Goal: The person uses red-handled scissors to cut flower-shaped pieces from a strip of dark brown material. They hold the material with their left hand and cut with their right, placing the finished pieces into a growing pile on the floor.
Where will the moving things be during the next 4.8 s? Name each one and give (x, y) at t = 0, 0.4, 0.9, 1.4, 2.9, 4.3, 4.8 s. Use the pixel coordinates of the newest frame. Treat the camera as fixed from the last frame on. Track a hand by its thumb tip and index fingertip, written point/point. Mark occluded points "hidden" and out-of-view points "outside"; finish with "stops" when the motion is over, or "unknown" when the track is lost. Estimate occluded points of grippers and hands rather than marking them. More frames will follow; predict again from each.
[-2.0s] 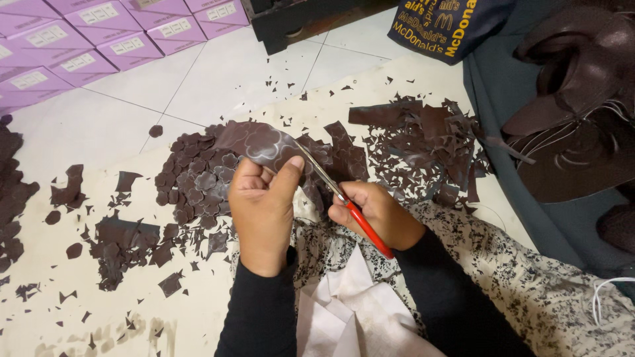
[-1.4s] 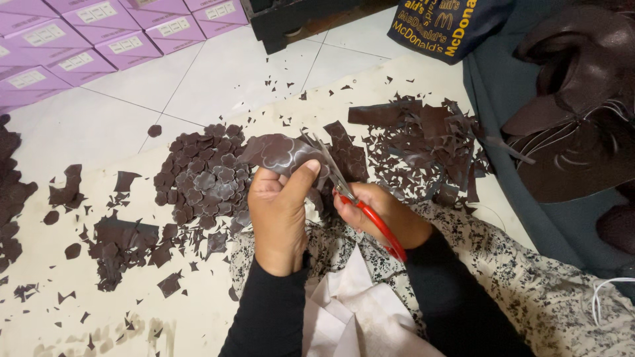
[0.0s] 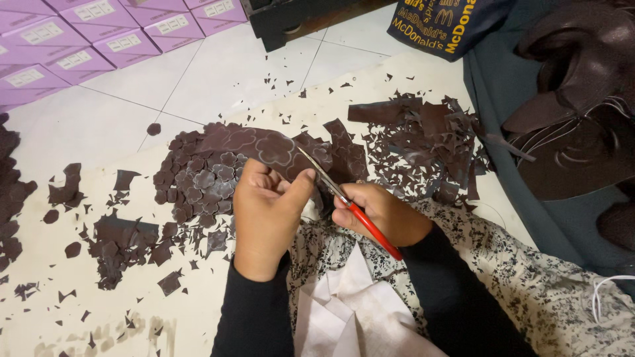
red-handled scissors: (348, 203) (350, 202) (350, 202) (352, 194) (360, 188) (366, 187) (367, 191)
brown strip with flower outlines: (268, 150) (267, 148) (268, 146) (274, 160) (267, 137) (324, 98) (333, 111)
left hand: (308, 171)/(295, 163) (307, 170)/(295, 156) (302, 167)/(297, 157) (310, 163)/(305, 154) (311, 152)/(307, 143) (322, 131)/(313, 93) (329, 141)/(323, 113)
right hand: (331, 216)/(347, 217) (335, 210)/(344, 219) (335, 210)/(344, 220) (335, 198)/(338, 209) (345, 193)/(351, 207) (354, 192)/(348, 201) (353, 199)/(349, 207)

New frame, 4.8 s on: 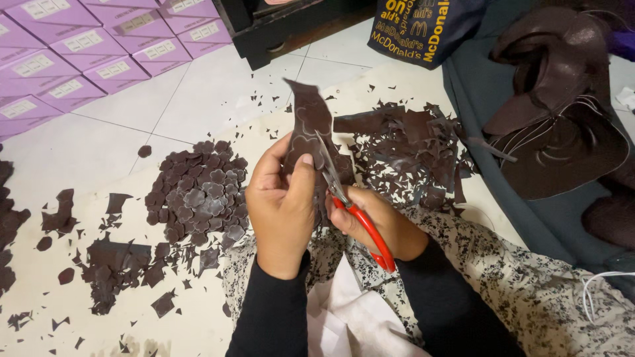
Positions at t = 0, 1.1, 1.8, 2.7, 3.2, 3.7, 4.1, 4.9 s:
brown strip with flower outlines: (310, 129) (310, 130) (308, 135) (296, 133) (300, 128) (297, 132) (291, 130) (293, 126)
left hand: (308, 158)/(301, 132) (306, 160)/(297, 131) (301, 157)/(296, 147) (301, 159)/(297, 156) (309, 162)/(308, 157) (308, 162)/(302, 148) stops

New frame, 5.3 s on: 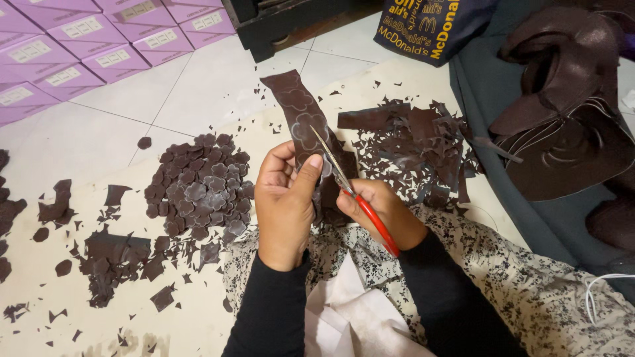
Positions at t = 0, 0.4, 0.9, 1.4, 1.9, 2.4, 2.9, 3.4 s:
brown strip with flower outlines: (303, 120) (303, 120) (317, 112) (318, 135) (320, 121) (312, 142) stops
left hand: (314, 158)/(308, 142) (313, 158)/(307, 141) (319, 157)/(317, 149) (306, 158)/(310, 156) (310, 159)/(316, 160) (303, 163)/(304, 167) (301, 160)/(305, 153) (307, 160)/(311, 160)

